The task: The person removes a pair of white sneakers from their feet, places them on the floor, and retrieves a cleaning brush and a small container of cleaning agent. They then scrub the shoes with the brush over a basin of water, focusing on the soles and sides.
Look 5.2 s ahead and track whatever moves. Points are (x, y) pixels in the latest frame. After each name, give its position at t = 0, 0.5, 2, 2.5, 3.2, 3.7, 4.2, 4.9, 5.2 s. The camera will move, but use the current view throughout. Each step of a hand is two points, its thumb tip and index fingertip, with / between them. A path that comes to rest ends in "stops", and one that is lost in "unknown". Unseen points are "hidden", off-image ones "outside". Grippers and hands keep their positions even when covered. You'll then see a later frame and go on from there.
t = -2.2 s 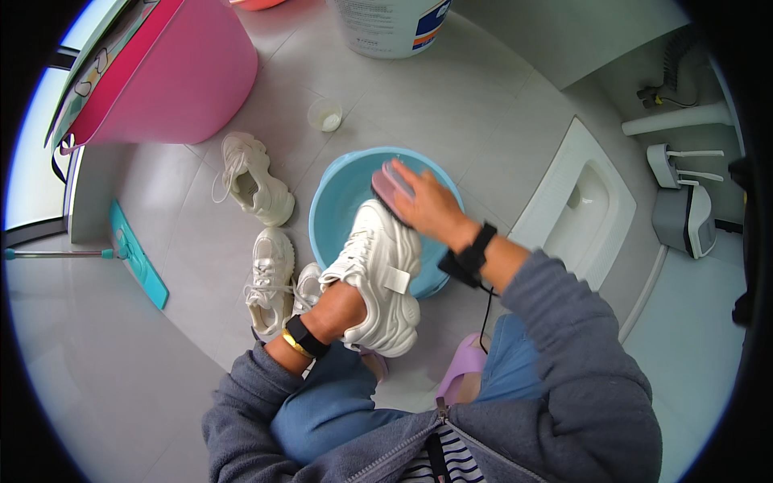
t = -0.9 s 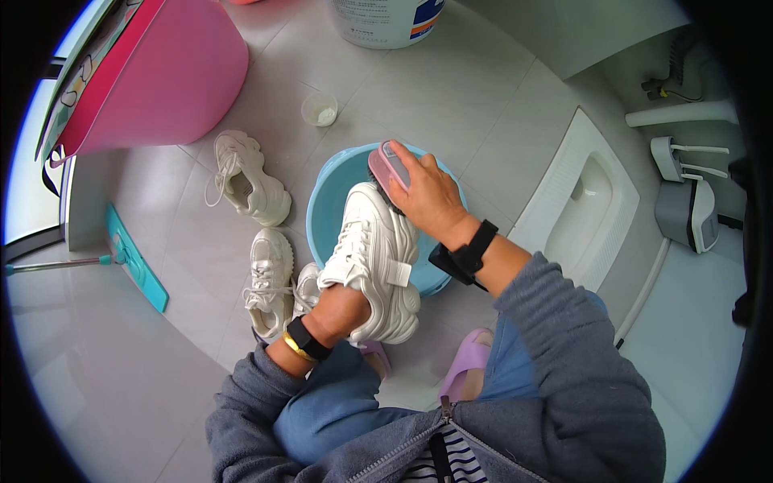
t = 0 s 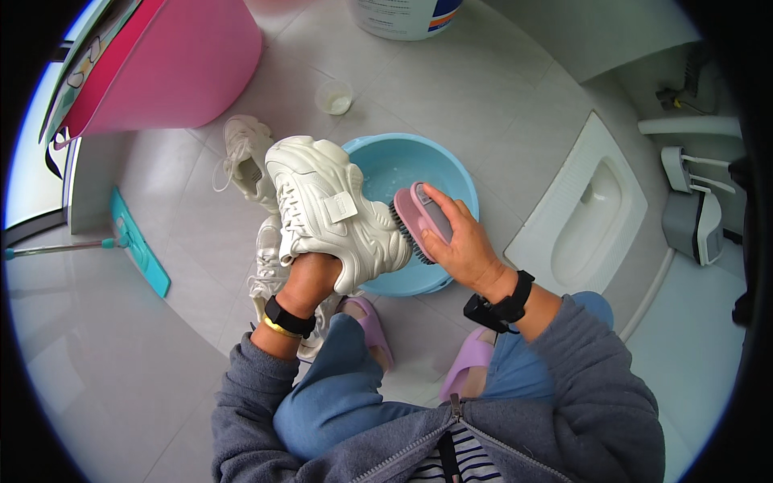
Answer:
white chunky sneaker: (332, 211) (351, 212) (314, 197) (318, 240) (340, 239) (367, 249) (350, 244) (364, 257) (363, 247)
pink scrub brush: (420, 222) (396, 178) (401, 182) (414, 208) (408, 189) (345, 169) (405, 193) (386, 216) (419, 189)
left hand: (362, 250)/(348, 204) (367, 251)/(358, 210) (352, 228)/(332, 195) (334, 258)/(324, 223) (307, 234)/(341, 224) (341, 230)/(376, 223) (316, 231)/(352, 218) (328, 233)/(369, 225) (318, 241)/(359, 232)
right hand: (423, 226)/(425, 182) (406, 208)/(411, 158) (409, 210)/(419, 159) (416, 211)/(419, 183) (414, 205)/(412, 170) (370, 194)/(350, 152) (408, 212)/(401, 171) (397, 239)/(372, 199) (426, 207)/(413, 180)

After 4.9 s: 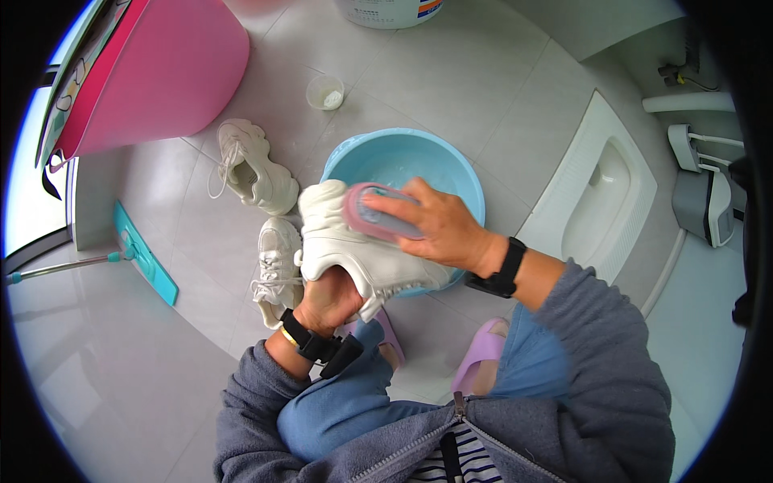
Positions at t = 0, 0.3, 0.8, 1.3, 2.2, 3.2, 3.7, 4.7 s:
white chunky sneaker: (365, 256) (363, 246) (334, 231) (328, 226) (306, 226) (317, 246) (321, 252) (328, 248)
pink scrub brush: (384, 213) (420, 181) (402, 217) (418, 196) (406, 206) (418, 183) (401, 196) (383, 197)
left hand: (327, 233)/(369, 222) (316, 242)/(359, 230) (305, 231)/(346, 211) (283, 230)/(323, 205) (263, 240)/(295, 214) (303, 264)/(317, 245) (310, 271)/(321, 246) (304, 262)/(325, 247)
right hand: (398, 236)/(367, 196) (429, 199)/(413, 172) (413, 236)/(393, 197) (425, 224)/(422, 182) (419, 220)/(423, 177) (419, 199)/(418, 169) (390, 206)/(393, 170) (387, 202)/(392, 174)

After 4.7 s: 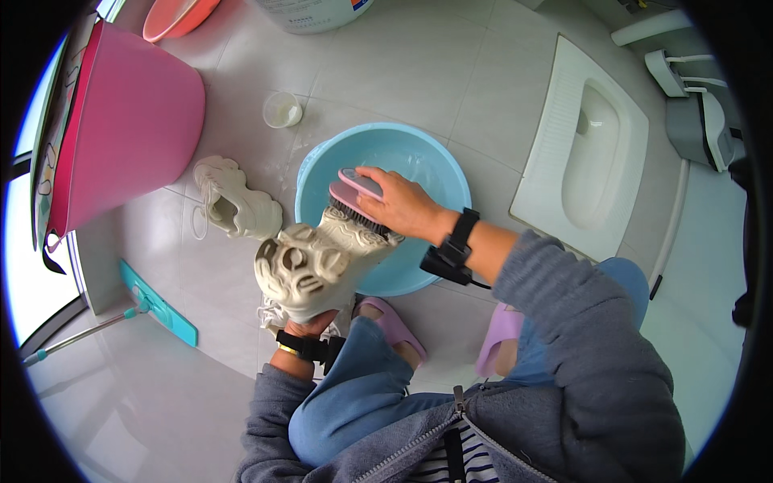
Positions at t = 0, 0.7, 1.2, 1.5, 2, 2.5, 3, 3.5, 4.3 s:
white chunky sneaker: (321, 261) (319, 254) (304, 265) (294, 265) (304, 262) (291, 260) (304, 260) (326, 258) (343, 265)
pink scrub brush: (360, 199) (372, 193) (386, 171) (389, 205) (375, 182) (382, 208) (387, 202) (385, 192) (388, 190)
left hand: (300, 280)/(319, 260) (300, 271)/(320, 253) (277, 282)/(306, 265) (275, 283)/(301, 265) (284, 282)/(307, 265) (275, 282)/(298, 263) (283, 277)/(306, 261) (308, 277)/(326, 255) (324, 280)/(343, 261)
right hand: (364, 204)/(364, 174) (375, 206)/(369, 173) (378, 185)/(382, 161) (391, 213)/(381, 179) (382, 200)/(362, 163) (391, 225)/(372, 194) (385, 209)/(380, 183) (385, 193)/(376, 166) (387, 197)/(377, 165)

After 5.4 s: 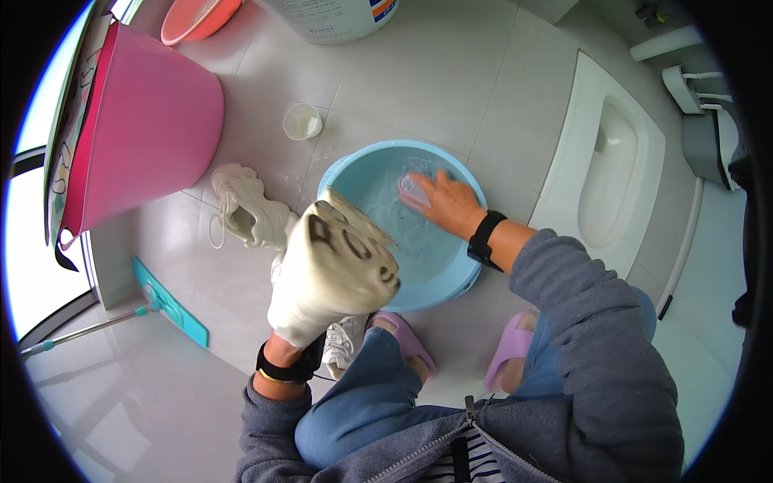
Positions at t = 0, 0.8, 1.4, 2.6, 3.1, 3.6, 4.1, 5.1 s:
white chunky sneaker: (332, 268) (337, 261) (301, 238) (298, 253) (288, 285) (348, 297) stops
pink scrub brush: (415, 193) (389, 201) (382, 225) (367, 217) (402, 227) (371, 231) (376, 232) (358, 230)
left hand: (345, 276)/(326, 224) (349, 299)/(326, 256) (311, 268)/(296, 235) (303, 261)/(293, 227) (276, 285)/(276, 234) (317, 265)/(347, 239) (316, 251)/(350, 240) (326, 269)/(349, 245)
right hand: (412, 207)/(412, 181) (394, 214)/(386, 181) (382, 221)/(376, 189) (388, 248)/(383, 176) (413, 233)/(398, 203) (390, 253)/(369, 186) (383, 251)/(358, 190) (384, 255)/(358, 198)

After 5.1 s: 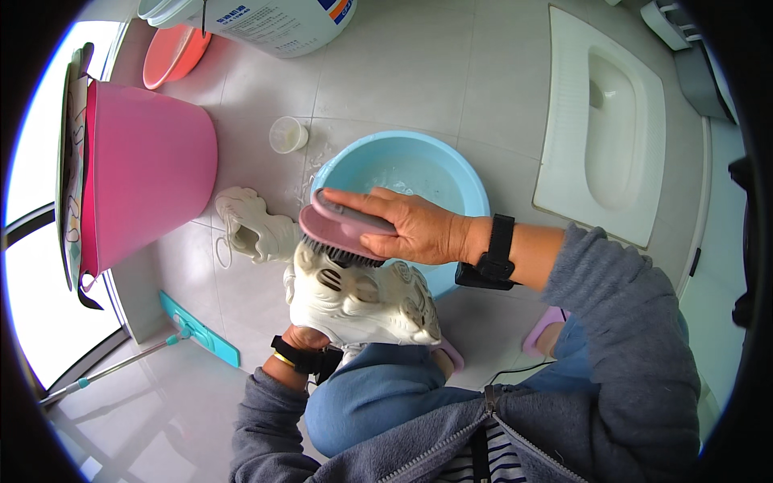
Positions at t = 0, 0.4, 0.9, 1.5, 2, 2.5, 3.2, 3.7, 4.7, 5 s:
white chunky sneaker: (360, 299) (357, 297) (347, 292) (356, 292) (373, 296) (364, 291) (381, 307) (372, 297) hidden hidden
pink scrub brush: (347, 228) (376, 232) (416, 193) (386, 239) (357, 221) (407, 189) (352, 241) (364, 231) (403, 189) (388, 225)
left hand: (326, 272)/(350, 246) (325, 270)/(347, 246) (301, 284)/(333, 267) (323, 277)/(347, 254) (341, 272)/(347, 235) (325, 281)/(352, 262) (344, 272)/(358, 239) (347, 282)/(359, 244) unknown
right hand: (378, 249)/(339, 197) (377, 245)/(341, 195) (415, 212)/(405, 185) (381, 243)/(348, 201) (377, 239)/(343, 192) (407, 207)/(394, 178) (388, 254)/(346, 209) (383, 249)/(345, 204) (412, 206)/(392, 176) (402, 243)/(372, 203)

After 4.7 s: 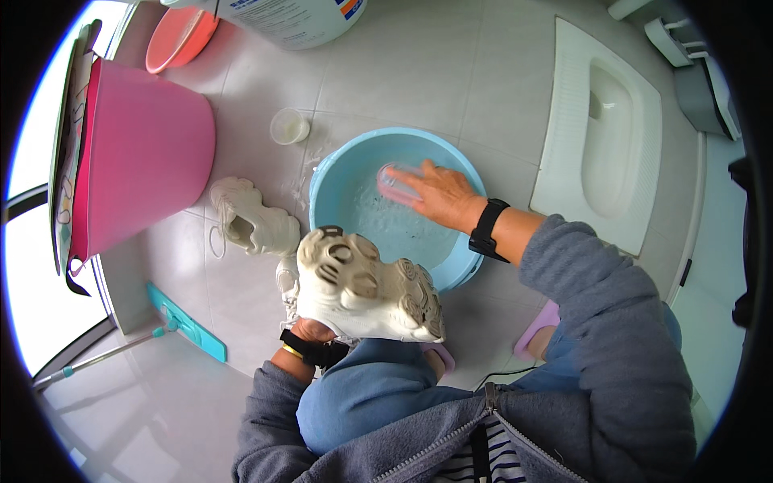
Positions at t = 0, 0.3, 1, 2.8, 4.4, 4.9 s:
pink scrub brush: (401, 186) (386, 220) (362, 224) (352, 213) (340, 219) (380, 231)
right hand: (409, 204)/(391, 173) (399, 238)/(371, 197) (372, 248)/(335, 194) (379, 229)/(347, 183) (367, 240)/(330, 193) (382, 243)/(346, 194)

